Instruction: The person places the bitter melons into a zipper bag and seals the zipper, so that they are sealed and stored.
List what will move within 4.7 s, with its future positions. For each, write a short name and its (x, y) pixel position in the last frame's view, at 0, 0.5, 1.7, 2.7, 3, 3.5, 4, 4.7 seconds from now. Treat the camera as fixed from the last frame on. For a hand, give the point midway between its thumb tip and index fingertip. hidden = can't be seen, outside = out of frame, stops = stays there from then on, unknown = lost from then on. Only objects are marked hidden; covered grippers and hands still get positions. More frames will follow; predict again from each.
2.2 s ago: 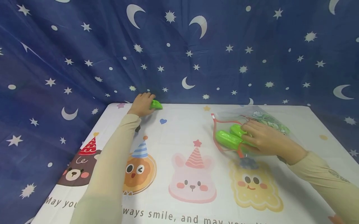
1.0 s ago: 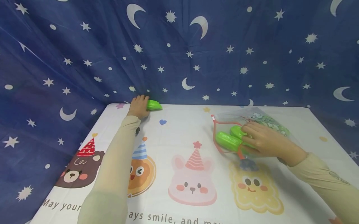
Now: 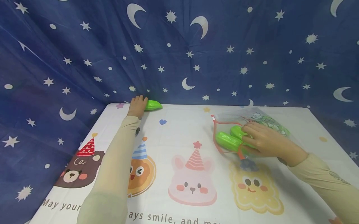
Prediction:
green toy bitter melon: (151, 105) (151, 105) (151, 105) (152, 110) (152, 110) (152, 108) (156, 109) (165, 120)
left hand: (144, 104) (143, 104) (142, 105) (146, 111) (146, 111) (146, 108) (150, 106) (160, 117)

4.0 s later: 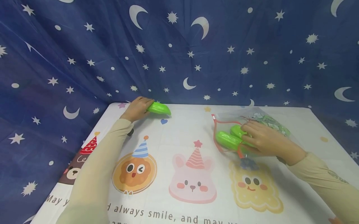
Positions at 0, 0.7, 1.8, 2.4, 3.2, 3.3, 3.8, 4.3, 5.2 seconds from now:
green toy bitter melon: (158, 108) (167, 120) (200, 140) (209, 138) (215, 137) (215, 136) (225, 135) (228, 135) (229, 130)
left hand: (152, 106) (161, 116) (195, 137) (201, 135) (206, 134) (207, 133) (219, 133) (220, 131) (217, 131)

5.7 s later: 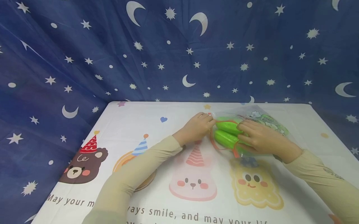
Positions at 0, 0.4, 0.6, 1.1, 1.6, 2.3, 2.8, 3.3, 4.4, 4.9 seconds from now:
green toy bitter melon: (228, 127) (227, 124) (227, 123) (228, 125) (228, 126) (225, 132) (227, 133) stops
clear printed zipper bag with red seal: (248, 128) (249, 129) (249, 129) (248, 131) (246, 131) (244, 133) (240, 131) (234, 129) stops
left hand: (211, 124) (208, 115) (209, 115) (210, 114) (211, 112) (203, 119) (201, 130) (202, 138) stops
right hand: (238, 142) (235, 147) (234, 148) (232, 155) (232, 143) (220, 157) (221, 153) (225, 154) (209, 143) (212, 143)

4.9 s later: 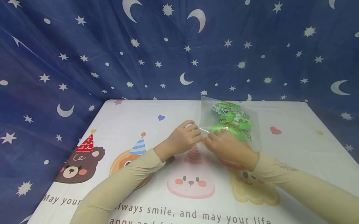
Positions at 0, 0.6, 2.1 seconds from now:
green toy bitter melon: (228, 131) (226, 131) (217, 130)
clear printed zipper bag with red seal: (231, 127) (229, 127) (213, 125)
left hand: (199, 136) (200, 137) (178, 141)
right hand: (210, 141) (211, 142) (227, 148)

